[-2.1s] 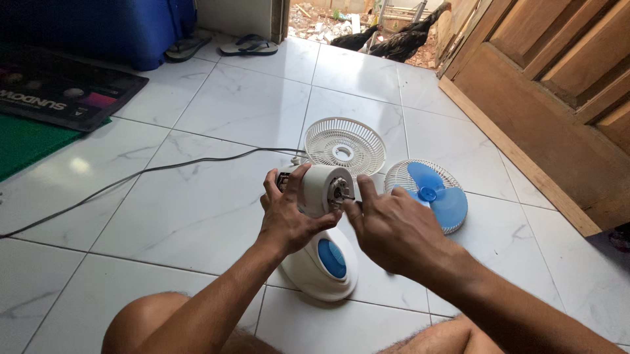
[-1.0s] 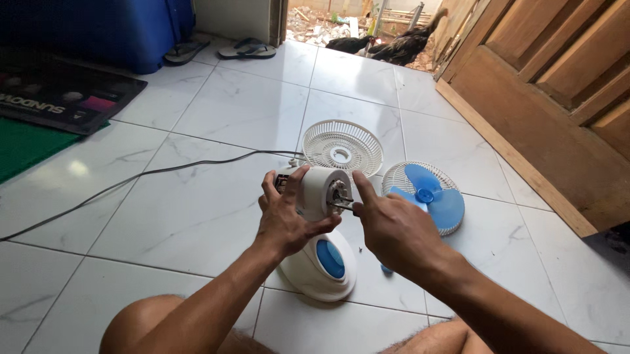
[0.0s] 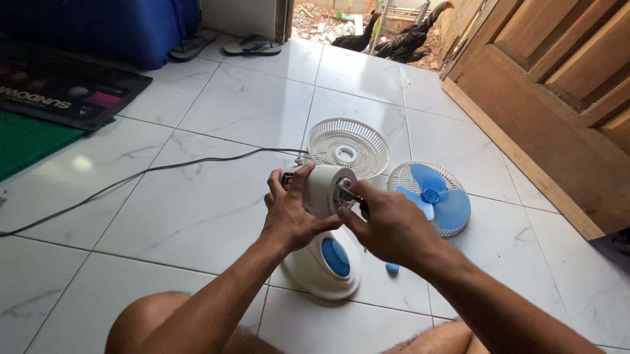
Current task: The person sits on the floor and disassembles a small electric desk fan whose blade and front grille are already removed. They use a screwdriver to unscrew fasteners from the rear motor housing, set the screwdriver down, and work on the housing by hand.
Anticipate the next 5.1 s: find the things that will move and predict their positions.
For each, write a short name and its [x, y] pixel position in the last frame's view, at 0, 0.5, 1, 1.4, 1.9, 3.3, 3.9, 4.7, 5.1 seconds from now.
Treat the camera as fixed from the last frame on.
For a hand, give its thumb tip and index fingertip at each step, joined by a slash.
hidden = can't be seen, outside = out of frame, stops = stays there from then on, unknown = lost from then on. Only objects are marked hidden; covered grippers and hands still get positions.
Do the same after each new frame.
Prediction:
black-handled screwdriver: [361, 202] [352, 201] [349, 200] [346, 194] [345, 195] [356, 195] [355, 197] [356, 207] [354, 200]
right hand: [342, 212]/[349, 203] [339, 203]/[343, 208] [337, 202]/[345, 208] [335, 200]/[343, 208] [337, 205]/[345, 206] [340, 208]/[341, 208] [340, 209]/[341, 205] [343, 212]/[348, 209] [340, 208]/[345, 207]

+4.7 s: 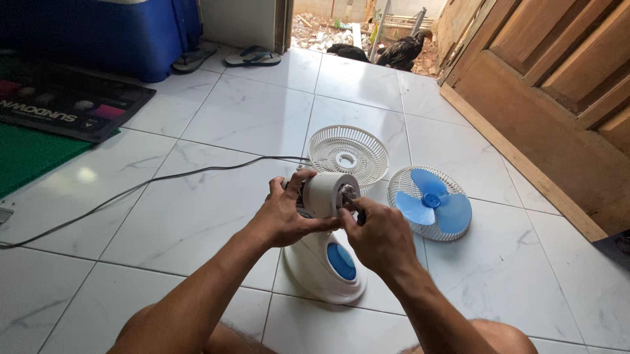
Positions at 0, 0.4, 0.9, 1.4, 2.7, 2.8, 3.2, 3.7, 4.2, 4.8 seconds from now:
white desk fan body with motor housing: [320, 239] [321, 239] [320, 239] [320, 240] [321, 237] [322, 237] [322, 224] [309, 221] [311, 222] [313, 230]
black-handled screwdriver: [356, 208] [354, 202] [346, 203] [353, 205] [412, 199] [410, 219] [383, 248] [388, 222] stops
left hand: [339, 229]/[312, 168] [337, 231]/[312, 169] [339, 232]/[313, 169] [339, 232]/[313, 170] [332, 228]/[313, 168] [332, 227]/[315, 165] [309, 203]/[299, 160] [305, 195]/[296, 153] [298, 200]/[295, 161] [298, 202]/[295, 164]
right hand: [344, 215]/[349, 211] [341, 210]/[346, 209] [340, 210]/[347, 212] [341, 211]/[348, 210] [389, 209]/[394, 211] [390, 224]/[397, 224] [379, 261]/[381, 251] [300, 209]/[309, 204] [303, 219]/[311, 213] [331, 190]/[319, 177]

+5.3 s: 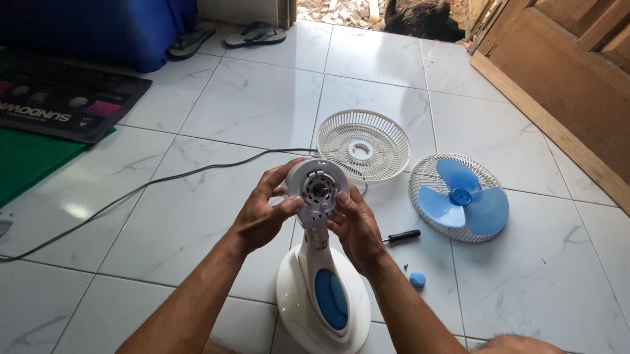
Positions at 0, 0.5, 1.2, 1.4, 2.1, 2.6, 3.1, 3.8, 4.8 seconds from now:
small metal screw: [393, 276] [393, 276] [393, 276] [393, 276] [393, 276] [390, 270] [371, 197] [347, 185] [339, 190]
left hand: [299, 205]/[300, 163] [302, 205]/[303, 163] [316, 216]/[308, 161] [318, 213]/[310, 161] [333, 212]/[325, 162] [325, 209]/[317, 159] [327, 210]/[319, 159] stops
right hand: [343, 197]/[329, 179] [342, 201]/[334, 180] [344, 202]/[330, 182] [347, 200]/[332, 181] [396, 263]/[395, 259] [394, 270]/[392, 273] [380, 199]/[377, 194] [356, 182]/[357, 180] [350, 190]/[360, 181]

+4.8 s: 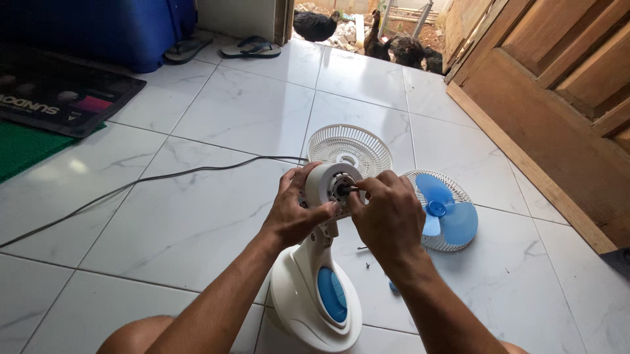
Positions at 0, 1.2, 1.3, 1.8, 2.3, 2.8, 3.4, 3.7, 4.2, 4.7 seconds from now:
small metal screw: [352, 188] [352, 187] [352, 187] [353, 185] [350, 186] [352, 190] [353, 187] [331, 197] [333, 189] [336, 189]
left hand: [332, 214]/[317, 164] [330, 214]/[313, 164] [332, 213]/[312, 164] [333, 215]/[314, 162] [332, 216]/[312, 164] [332, 218]/[315, 164] [331, 215]/[312, 165] [334, 212]/[308, 161] [342, 209]/[306, 161] [346, 211]/[306, 164]
right hand: [350, 194]/[359, 187] [352, 189]/[360, 191] [349, 190]/[358, 187] [354, 186]/[356, 181] [353, 186]/[354, 183] [354, 193]/[356, 188] [359, 187]/[360, 183] [333, 203]/[333, 193] [335, 191]/[336, 189] [337, 193]/[341, 186]

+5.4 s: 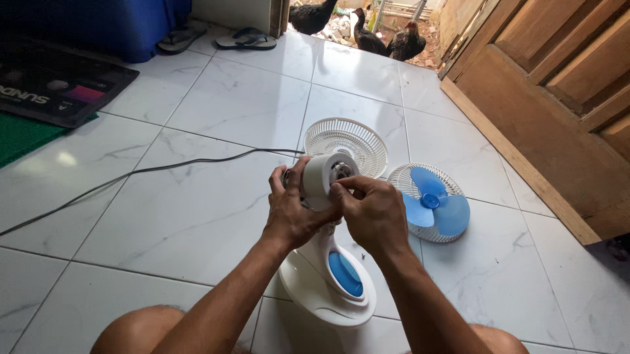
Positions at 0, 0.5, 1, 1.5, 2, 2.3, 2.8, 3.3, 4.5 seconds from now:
right hand: [336, 187]/[338, 184] [340, 188]/[344, 183] [342, 187]/[344, 184] [338, 188]/[341, 185] [343, 185]/[341, 181] [343, 185]/[343, 180] [337, 188]/[337, 180] [338, 191]/[341, 183] [351, 190]/[353, 182]

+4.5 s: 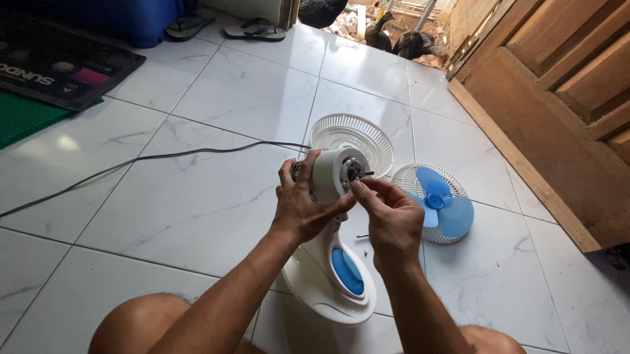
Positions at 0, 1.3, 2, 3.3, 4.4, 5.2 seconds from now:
small metal screw: [353, 181] [347, 179] [342, 177] [406, 206] [380, 263] [388, 262]
small metal screw: hidden hidden hidden [383, 261] hidden [354, 181]
right hand: [360, 187]/[361, 179] [350, 188]/[353, 180] [343, 183]/[342, 180] [404, 206]/[403, 211] [388, 261]/[381, 261] [362, 186]/[358, 180]

